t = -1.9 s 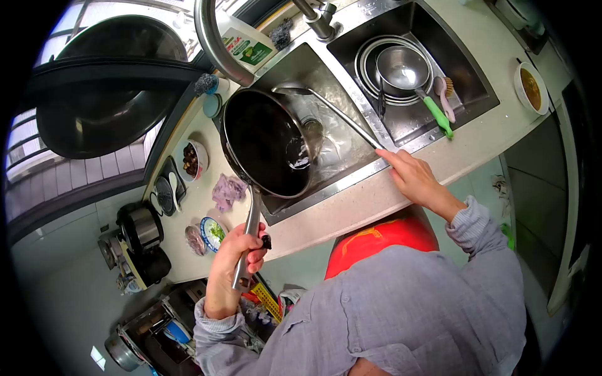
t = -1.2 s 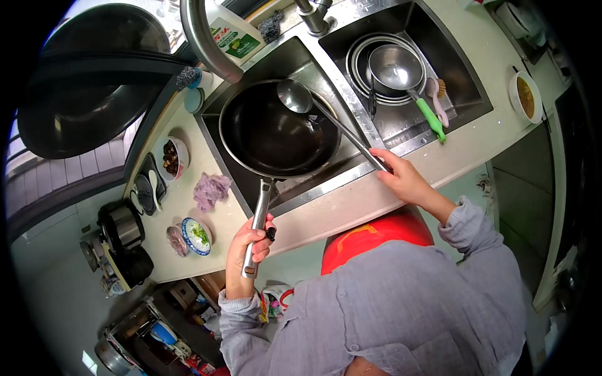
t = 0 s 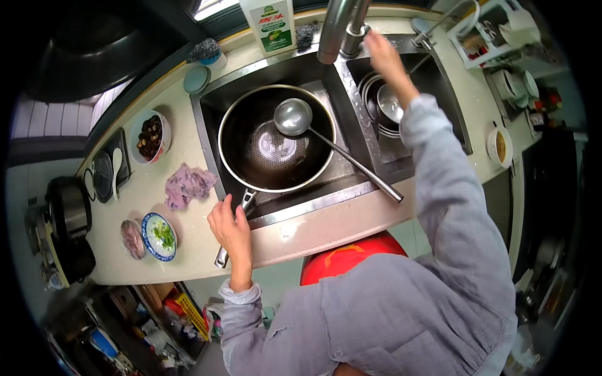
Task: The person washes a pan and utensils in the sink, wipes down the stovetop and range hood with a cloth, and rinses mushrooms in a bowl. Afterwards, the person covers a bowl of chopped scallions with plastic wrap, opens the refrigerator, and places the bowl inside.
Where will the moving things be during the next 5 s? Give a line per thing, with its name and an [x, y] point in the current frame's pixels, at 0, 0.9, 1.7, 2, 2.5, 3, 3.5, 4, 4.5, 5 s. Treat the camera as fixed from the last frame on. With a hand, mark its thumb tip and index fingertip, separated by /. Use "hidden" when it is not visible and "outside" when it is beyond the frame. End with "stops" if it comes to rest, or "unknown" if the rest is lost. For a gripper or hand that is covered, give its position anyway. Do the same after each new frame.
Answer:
black frying pan with steel handle: [277, 138] [277, 138] [277, 142] [277, 142] [278, 143] [280, 143] [282, 143] [280, 143] [286, 145] [287, 145]
long steel ladle: [334, 147] [341, 141] [256, 175] [248, 182] [246, 181] [248, 177] stops
pink dish brush: hidden [425, 143] [304, 187] [314, 189] [296, 196] [321, 183] [332, 160] [288, 181] [302, 196] [327, 155]
left hand: [239, 209]/[231, 197] [363, 160]/[342, 144] [250, 225]/[247, 202] stops
right hand: [365, 37]/[368, 34] [420, 142]/[419, 133] [336, 200]/[325, 186] [339, 202]/[331, 193] [318, 205]/[311, 195] [347, 190]/[341, 184] [347, 161]/[349, 161] [301, 186]/[298, 184] [326, 208]/[315, 196] [336, 166]/[335, 157]

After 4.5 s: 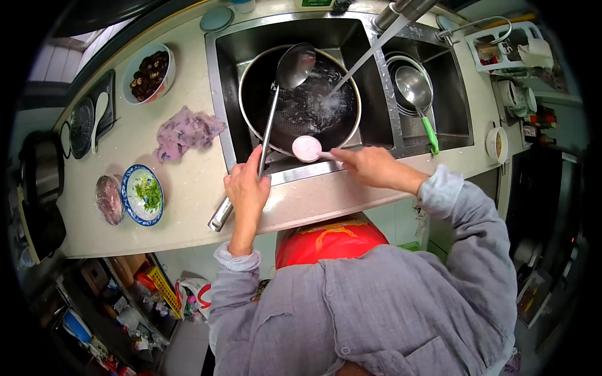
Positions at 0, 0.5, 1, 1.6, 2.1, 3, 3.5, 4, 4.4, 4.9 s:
black frying pan with steel handle: [299, 102] [300, 101] [303, 101] [304, 99] [304, 99] [304, 99] [304, 99] [304, 99] [304, 99] [311, 91]
long steel ladle: [271, 117] [271, 117] [270, 112] [251, 105] [292, 121] [292, 119] [336, 104] [338, 117] [339, 130] [344, 121]
pink dish brush: [320, 152] [342, 117] [345, 83] [321, 78] [358, 103] [432, 119] stops
left hand: [262, 178]/[260, 150] [262, 179]/[259, 150] [260, 176]/[258, 146] [255, 171]/[244, 141] [278, 169]/[274, 143] [332, 83]/[323, 89] [269, 160]/[253, 150] [259, 157]/[254, 162] [257, 162]/[258, 163] [270, 160]/[283, 160]
right hand: [351, 166]/[338, 153] [356, 128]/[354, 119] [361, 95]/[357, 83] [330, 98]/[330, 83] [386, 131]/[374, 112] [436, 89]/[436, 83] outside [447, 14]/[444, 11] [282, 169]/[276, 168] [345, 163]/[346, 141]

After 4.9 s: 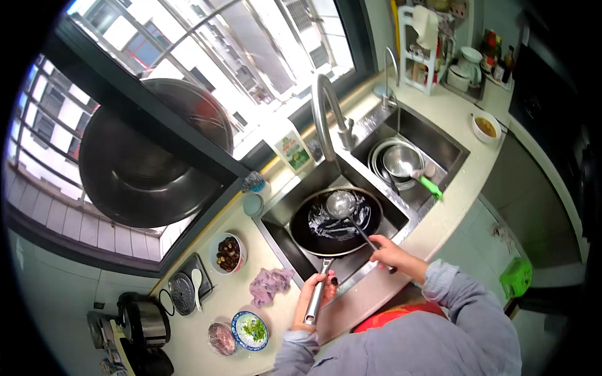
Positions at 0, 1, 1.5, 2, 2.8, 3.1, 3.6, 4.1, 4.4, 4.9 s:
black frying pan with steel handle: [335, 221] [362, 200] [370, 206] [428, 250] [571, 164] hidden [566, 107] [563, 104] [563, 104] hidden
long steel ladle: [358, 229] [397, 214] [406, 223] [456, 254] [566, 183] [566, 152] [559, 119] [559, 119] [559, 119] hidden
left hand: [323, 277]/[332, 274] [380, 252]/[378, 260] [381, 272]/[377, 275] [426, 323]/[415, 319] [565, 216]/[567, 215] [566, 160]/[569, 163] [553, 119]/[557, 122] [540, 148]/[542, 154] [512, 198]/[508, 199] [309, 294]/[296, 299]
right hand: [373, 255]/[369, 240] [443, 234]/[427, 221] [440, 249]/[426, 236] [471, 292]/[458, 272] [578, 209]/[571, 195] [579, 170]/[571, 162] [565, 162]/[562, 161] [552, 169]/[548, 168] [539, 188]/[533, 188] [459, 249]/[452, 247]

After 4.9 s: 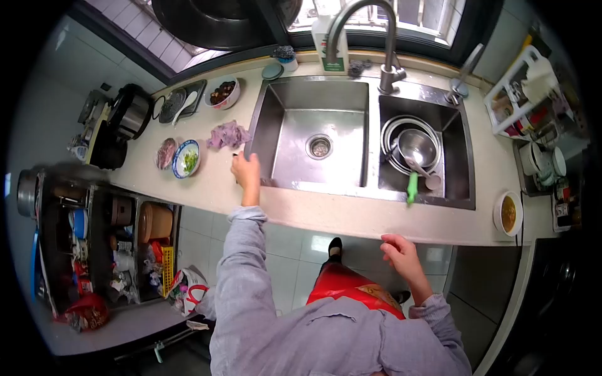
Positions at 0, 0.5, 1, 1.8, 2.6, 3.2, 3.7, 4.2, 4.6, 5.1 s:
purple cleaning cloth: [228, 135] [272, 125] [329, 100] [328, 121] [336, 142] [349, 151] [359, 139] [374, 105] [380, 117] [478, 257]
left hand: [253, 156]/[241, 152] [264, 122]/[262, 121] [318, 100]/[317, 96] [322, 117]/[334, 124] [338, 129]/[341, 132] [360, 156]/[349, 151] [370, 148]/[358, 140] [373, 112]/[372, 106] [369, 114]/[369, 115] [473, 247]/[474, 247]
right hand: [385, 247]/[383, 240] [381, 160]/[381, 155] [399, 65]/[404, 70] [328, 127]/[329, 120] [330, 128]/[327, 121] [347, 138]/[341, 139] [356, 111]/[359, 109] [394, 52]/[390, 55] [386, 141]/[384, 126] [479, 258]/[482, 257]

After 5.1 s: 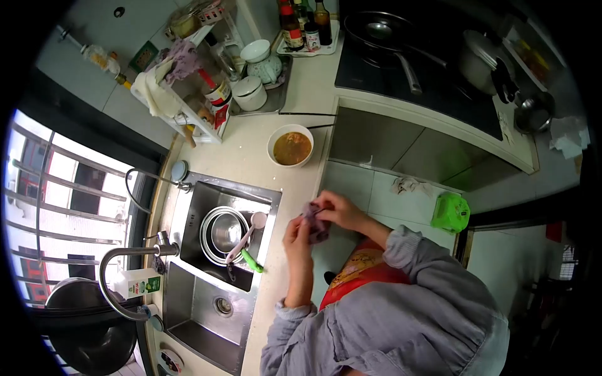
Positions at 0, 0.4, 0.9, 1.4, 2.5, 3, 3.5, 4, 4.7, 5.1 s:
black frying pan with steel handle: [380, 33] [380, 33] [380, 33] [380, 33] [380, 33] [380, 33] [380, 33] [398, 32] [383, 40] [383, 40]
purple cleaning cloth: [314, 222] [380, 112] [324, 80] [315, 73] [348, 67] [381, 80] [417, 72] [421, 66] [452, 29] outside
pair of dark chopsticks: [310, 119] [310, 119] [312, 126] [310, 117] [296, 133] [302, 133] stops
left hand: [305, 222]/[307, 218] [347, 136]/[342, 123] [325, 125]/[324, 119] [318, 119]/[319, 111] [303, 130]/[305, 118] [384, 96]/[385, 84] [416, 81]/[410, 75] [405, 58]/[402, 65] [360, 36]/[352, 45] [358, 15]/[354, 17]
right hand: [318, 215]/[320, 209] [382, 103]/[381, 99] [329, 90]/[327, 87] [320, 83]/[315, 82] [346, 78]/[345, 68] [388, 93]/[388, 83] [420, 73]/[418, 72] [418, 71]/[418, 64] [449, 26]/[454, 27] [404, 3]/outside

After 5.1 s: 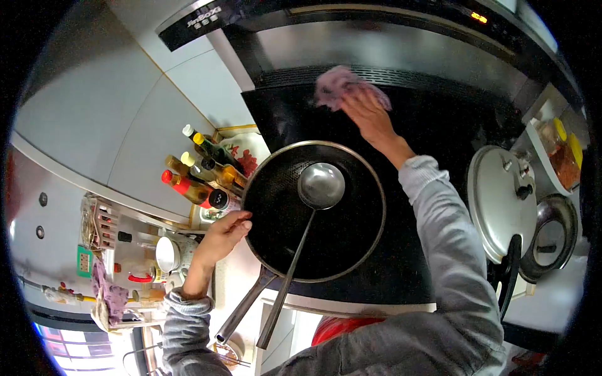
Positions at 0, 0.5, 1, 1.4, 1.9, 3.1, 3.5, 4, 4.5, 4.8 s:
purple cleaning cloth: [346, 89] [358, 123] [276, 103] [420, 104] [399, 71] [322, 64] [390, 67] [496, 99] [336, 65] [268, 102]
left hand: [249, 225]/[249, 217] [286, 182]/[287, 172] [259, 104]/[273, 106] [406, 92]/[409, 93] [371, 61]/[365, 54] [304, 74]/[302, 71] [394, 81]/[388, 78] [486, 99]/[484, 94] [328, 70]/[328, 67] [255, 109]/[252, 111]
right hand: [356, 113]/[340, 99] [366, 129]/[354, 127] [281, 117]/[271, 109] [409, 123]/[409, 105] [363, 70]/[361, 68] [312, 75]/[309, 71] [398, 71]/[399, 72] [487, 94]/[488, 95] [348, 65]/[346, 65] [271, 109]/[270, 105]

